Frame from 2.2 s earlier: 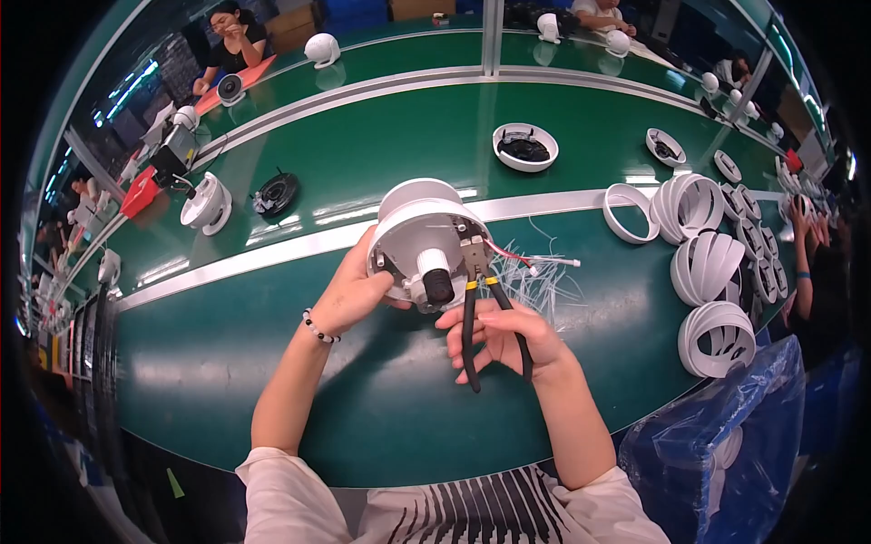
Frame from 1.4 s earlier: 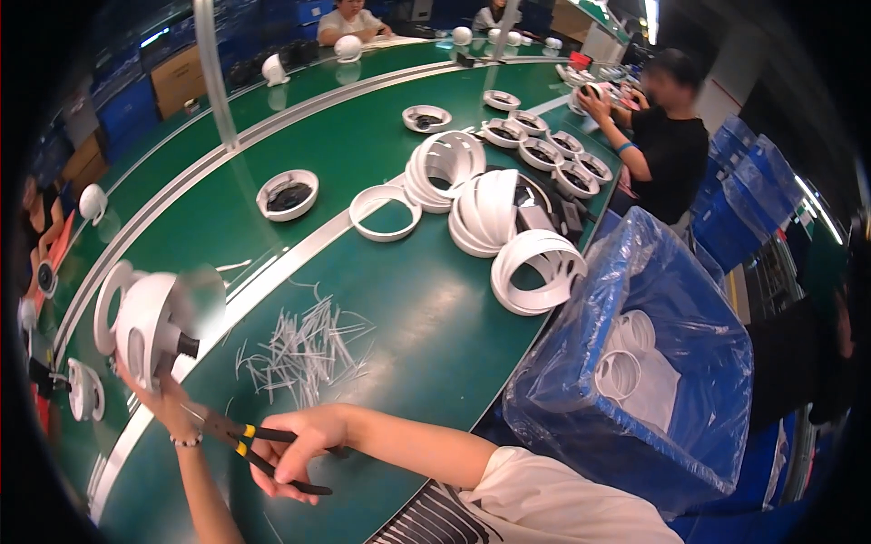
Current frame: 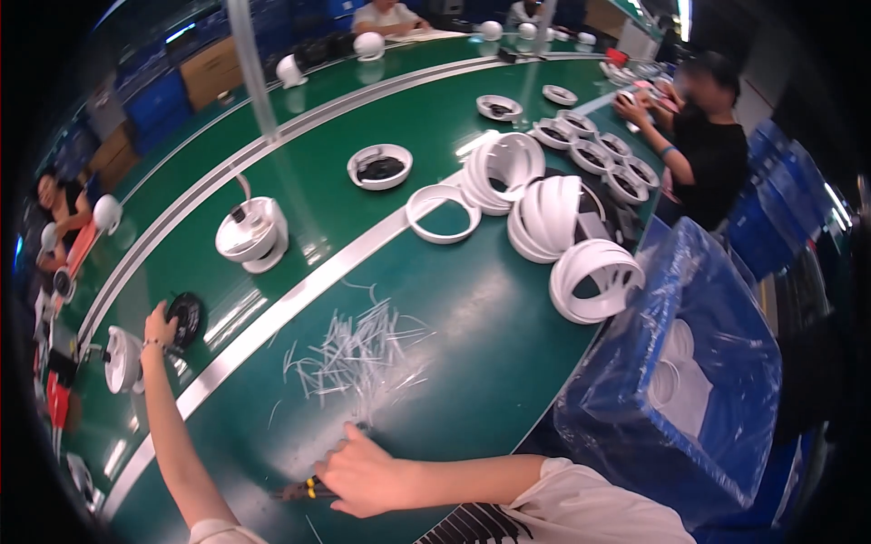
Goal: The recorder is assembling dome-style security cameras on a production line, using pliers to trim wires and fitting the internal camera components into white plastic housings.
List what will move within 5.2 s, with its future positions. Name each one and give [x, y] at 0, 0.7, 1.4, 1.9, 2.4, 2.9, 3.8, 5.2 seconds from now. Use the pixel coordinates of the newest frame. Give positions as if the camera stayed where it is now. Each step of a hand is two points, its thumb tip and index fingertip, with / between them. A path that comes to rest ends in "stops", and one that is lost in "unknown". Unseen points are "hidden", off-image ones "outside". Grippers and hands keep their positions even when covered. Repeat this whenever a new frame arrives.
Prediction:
black disc with circuit board: [184, 320] [204, 417] [171, 469] [167, 479] [176, 459] [207, 485] [217, 488] [148, 376]
white plastic ring: [442, 214] [447, 215] [296, 499] [268, 515] [228, 454] [226, 476] [219, 488] [154, 375]
left hand: [174, 321]/[163, 298] [210, 417]/[202, 401] [214, 439]/[199, 420] [227, 453]/[201, 427] [247, 435]/[222, 405] [202, 424]/[250, 400] [211, 419]/[260, 410] [152, 362]/[165, 358]
right hand: [344, 503]/[336, 474] [428, 243]/[438, 215] [366, 512]/[353, 494] [321, 522]/[259, 456] [271, 469]/[280, 360] [293, 500]/[256, 387] [296, 508]/[243, 406] [295, 490]/[270, 456]

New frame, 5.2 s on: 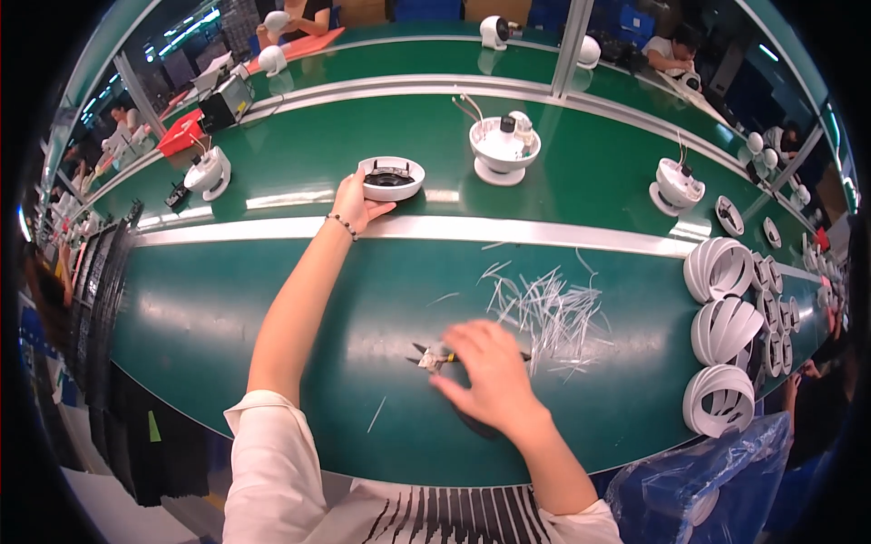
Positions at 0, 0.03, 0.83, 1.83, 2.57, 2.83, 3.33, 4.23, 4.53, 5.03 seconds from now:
black-handled cutting pliers: [444, 360] [444, 360] [459, 365] [529, 286] [545, 292] [544, 294] [526, 295] [657, 291] [662, 305] [646, 285]
white camera housing with wires: [504, 147] [504, 147] [532, 144] [490, 218] [495, 245] [490, 254] [494, 264] [511, 266] [571, 326] [563, 306]
black disc with circuit board: [389, 177] [391, 171] [487, 170] stops
white plastic ring: [391, 181] [392, 173] [490, 168] stops
left hand: [363, 167]/[373, 174] [365, 161]/[373, 170] [534, 153]/[542, 164] [468, 268]/[464, 193] [450, 280]/[475, 208] [443, 284]/[475, 212] [450, 291]/[483, 229] [458, 291]/[435, 232] [492, 321]/[476, 231] [503, 305]/[498, 218]
right hand: [445, 375]/[457, 334] [444, 387]/[456, 343] [471, 409]/[484, 366] [599, 331]/[508, 312] [609, 327]/[533, 317] [607, 327]/[532, 318] [553, 343]/[522, 327] [637, 348]/[619, 276] [645, 369]/[617, 282] [650, 345]/[607, 277]

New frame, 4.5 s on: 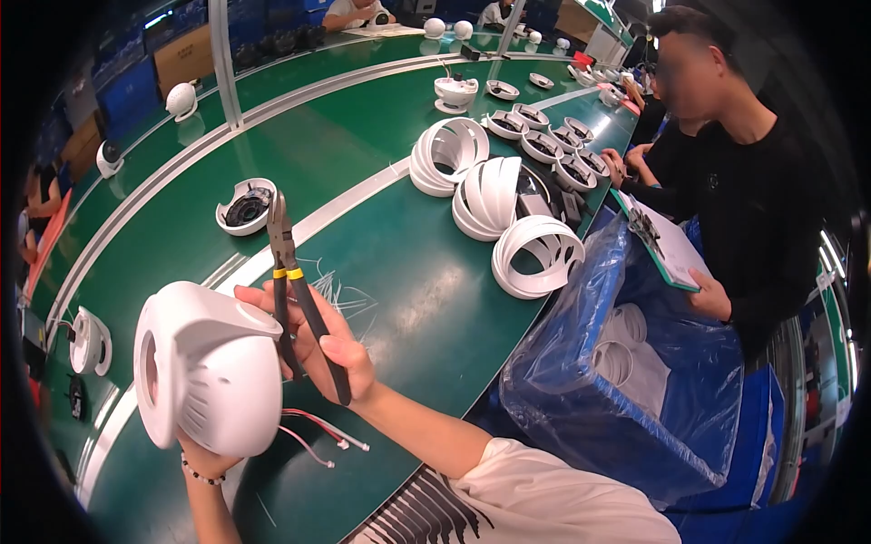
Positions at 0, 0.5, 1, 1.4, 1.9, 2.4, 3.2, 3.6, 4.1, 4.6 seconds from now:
black-handled cutting pliers: [287, 273] [313, 247] [281, 275] [271, 283] [288, 253] [294, 249] [271, 297] [262, 311] [254, 316] [252, 326]
white camera housing with wires: [211, 370] [273, 317] [190, 260] [183, 238] [317, 149] stops
white camera housing with wires: [90, 341] [90, 341] [90, 341] [90, 341] [90, 341] [90, 341] [131, 273] [145, 272] [144, 332] [125, 348]
left hand: [216, 395]/[152, 342] [210, 378]/[157, 319] [140, 290]/[168, 284] [154, 244]/[163, 275] [276, 524]/[253, 509] [270, 459]/[262, 445] [146, 269]/[159, 277] [171, 296]/[154, 275] [185, 367]/[164, 300] [169, 380]/[153, 310]
right hand: [327, 338]/[267, 281] [334, 306]/[273, 279] [307, 297]/[254, 307] [300, 307]/[246, 310] [320, 293]/[257, 292] [327, 280]/[263, 287] [300, 321]/[243, 325] [297, 323]/[234, 342] [300, 310]/[231, 350] [294, 320]/[228, 359]

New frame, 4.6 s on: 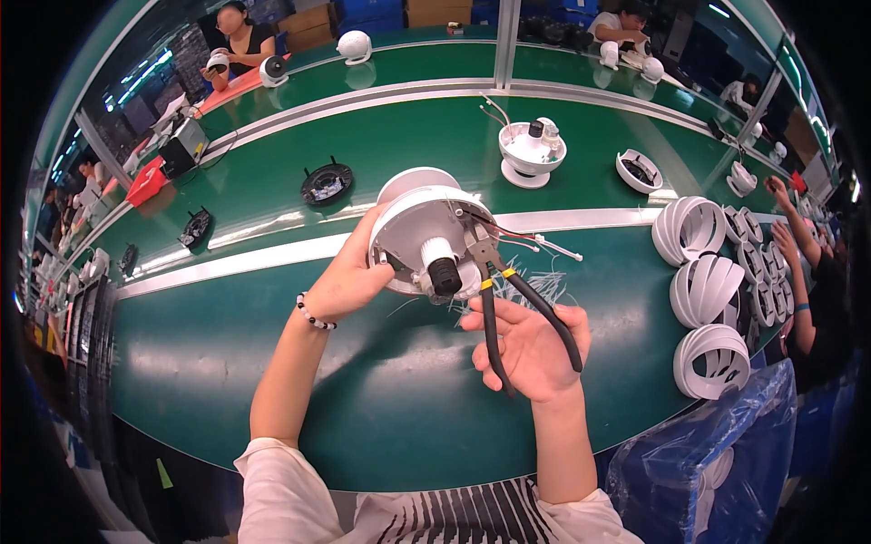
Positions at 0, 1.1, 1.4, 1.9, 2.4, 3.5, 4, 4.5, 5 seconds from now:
black-handled cutting pliers: [497, 277] [530, 283] [491, 284] [508, 300] hidden [412, 407] stops
white camera housing with wires: [430, 234] [547, 243] [392, 187] [550, 151] [586, 162] stops
black disc with circuit board: [327, 182] [327, 182] [327, 182] [327, 182] [421, 166] [365, 246] [329, 259] [334, 271] [337, 276]
white plastic ring: hidden hidden hidden hidden hidden [718, 361] [744, 348] [425, 373] [405, 357]
left hand: [386, 272]/[409, 204] [420, 272]/[440, 207] [378, 232]/[371, 169] [492, 151]/[497, 159] [393, 174]/[384, 139] [351, 262]/[338, 221] [349, 258]/[345, 239] [364, 276]/[354, 242] [366, 281]/[358, 244]
right hand: [564, 305]/[478, 296] [499, 316]/[489, 303] [498, 322]/[471, 300] [508, 344]/[471, 317] [435, 425]/[401, 385] [701, 338]/[700, 358] [722, 347]/[725, 351] [457, 426]/[449, 406] [428, 395]/[448, 293]

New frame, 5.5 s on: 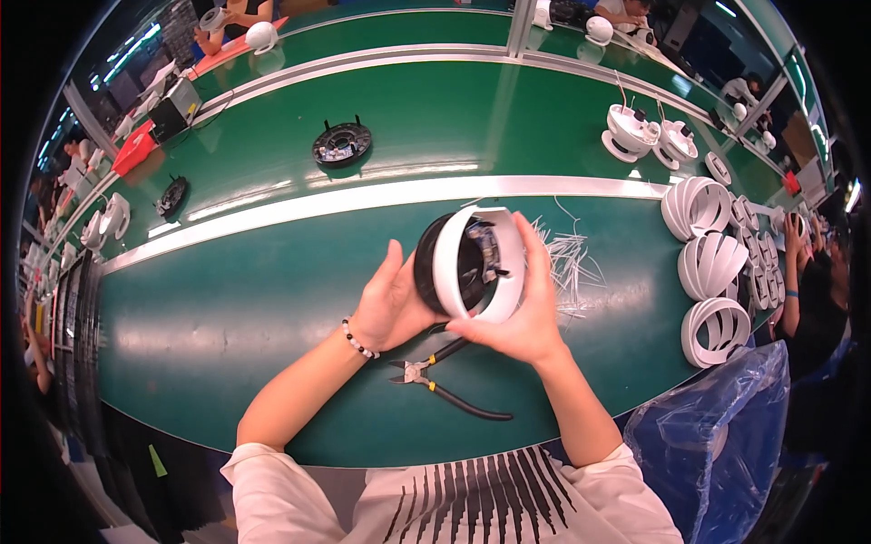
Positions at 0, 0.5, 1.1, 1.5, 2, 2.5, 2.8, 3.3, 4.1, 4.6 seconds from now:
black disc with circuit board: [456, 264] [445, 295] [446, 294] [479, 233] [484, 231] [489, 142] [642, 161] stops
white plastic ring: [480, 265] [451, 298] [446, 298] [459, 232] [480, 236] [487, 143] [642, 161] stops
black disc with circuit board: [342, 144] [342, 144] [342, 144] [342, 144] [342, 144] [342, 144] [342, 144] [483, 121] [404, 146] [460, 184]
white plastic ring: hidden hidden hidden hidden hidden [712, 325] [719, 329] [514, 306] [427, 341] [581, 223]
left hand: [392, 238]/[457, 235] [395, 244]/[450, 238] [427, 285]/[465, 266] [460, 197]/[501, 200] [486, 186]/[517, 202] [490, 127]/[489, 132] [459, 138]/[451, 128] [447, 132]/[435, 126] [348, 184]/[336, 170] [446, 233]/[431, 208]
right hand: [450, 327]/[522, 219] [429, 359]/[476, 245] [430, 351]/[494, 236] [481, 285]/[531, 218] [533, 273]/[555, 233] [708, 300]/[712, 320] [722, 317]/[725, 323] [517, 377]/[514, 366] [416, 389]/[408, 283] [561, 288]/[590, 189]

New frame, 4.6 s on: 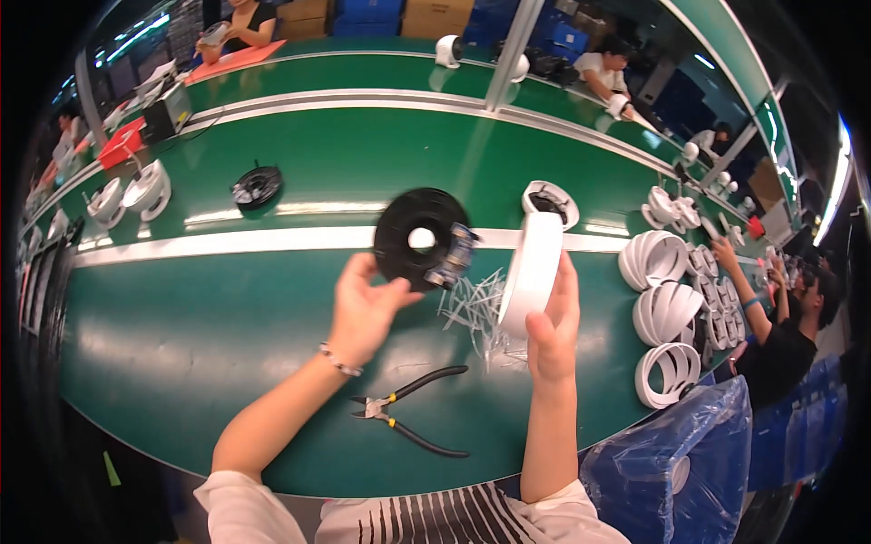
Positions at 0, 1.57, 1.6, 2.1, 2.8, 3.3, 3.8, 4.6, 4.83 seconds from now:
black disc with circuit board: [423, 238] [419, 311] [421, 309] [455, 224] [520, 186] stops
white plastic ring: [531, 276] [422, 310] [424, 308] [461, 221] [520, 186] stops
black disc with circuit board: [256, 188] [256, 188] [256, 188] [256, 188] [256, 188] [391, 184] [344, 227] [454, 293] [461, 303]
white plastic ring: hidden hidden hidden hidden [657, 375] [581, 326] [415, 390] [449, 289] [465, 284]
left hand: [405, 280]/[393, 256] [375, 268]/[434, 283] [377, 270]/[433, 283] [407, 198]/[433, 202] [364, 156]/[353, 139] [363, 187]/[355, 174] [354, 216]/[354, 193] [406, 264]/[458, 269] [411, 263]/[455, 278]
right hand: [508, 334]/[541, 246] [404, 376]/[460, 272] [402, 373]/[464, 272] [478, 311]/[536, 266] [655, 348]/[657, 354] [566, 390]/[568, 389] [419, 438]/[429, 363] [423, 333]/[495, 257] [453, 315]/[509, 255]

